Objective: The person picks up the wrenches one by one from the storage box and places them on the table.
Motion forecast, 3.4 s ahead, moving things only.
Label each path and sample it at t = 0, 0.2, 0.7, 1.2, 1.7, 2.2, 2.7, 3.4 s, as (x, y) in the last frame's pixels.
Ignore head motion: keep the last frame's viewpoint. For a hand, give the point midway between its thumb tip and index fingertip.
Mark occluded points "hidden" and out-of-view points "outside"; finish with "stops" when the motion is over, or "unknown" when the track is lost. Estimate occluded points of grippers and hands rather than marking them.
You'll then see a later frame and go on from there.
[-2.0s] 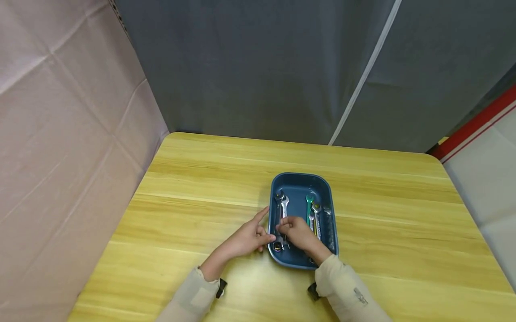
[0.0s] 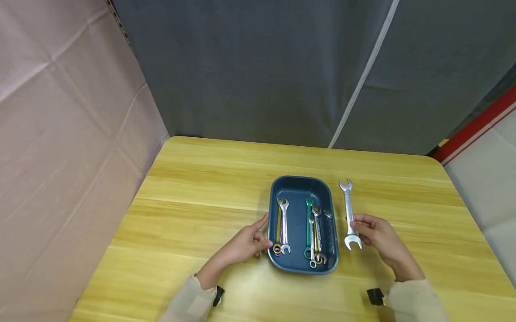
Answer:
large silver open-end wrench: (349, 215) (350, 219) (346, 227) (346, 230) stops
right hand: (350, 224) (352, 229) (349, 237) (349, 241) (348, 242) (348, 243) (350, 240) (351, 212)

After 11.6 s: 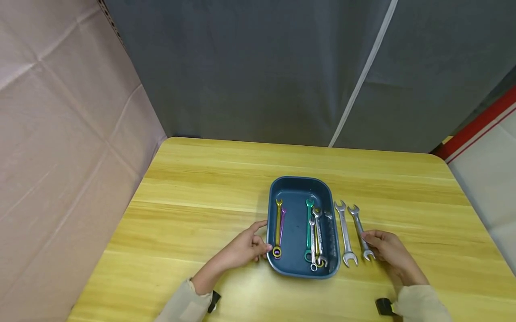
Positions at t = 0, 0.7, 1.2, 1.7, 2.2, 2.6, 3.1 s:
right hand: (363, 239) (361, 242) (361, 242) (361, 242) (365, 237) (370, 222) (346, 209)

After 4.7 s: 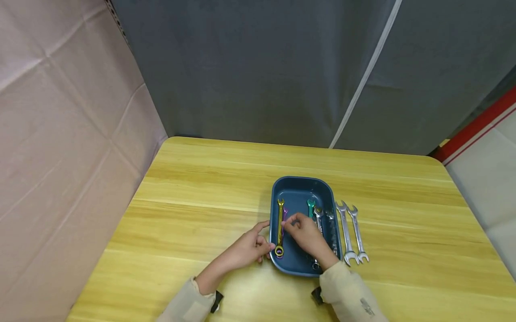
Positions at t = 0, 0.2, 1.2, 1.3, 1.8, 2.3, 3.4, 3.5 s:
right hand: (284, 226) (284, 229) (284, 241) (285, 242) (283, 243) (278, 244) (277, 236) (279, 234)

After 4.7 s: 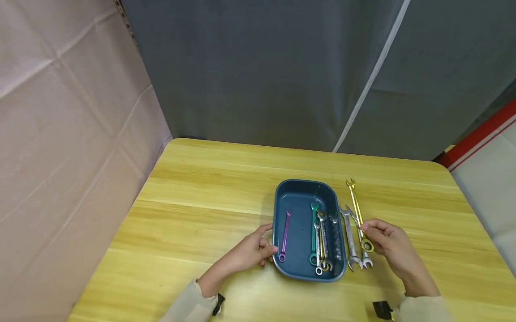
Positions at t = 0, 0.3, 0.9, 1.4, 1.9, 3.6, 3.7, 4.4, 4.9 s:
gold ratcheting combination wrench: (359, 215) (374, 226) (378, 238) (379, 241) (376, 243) (372, 245) (372, 245) (372, 245) hidden
right hand: (363, 232) (378, 240) (381, 251) (383, 255) stops

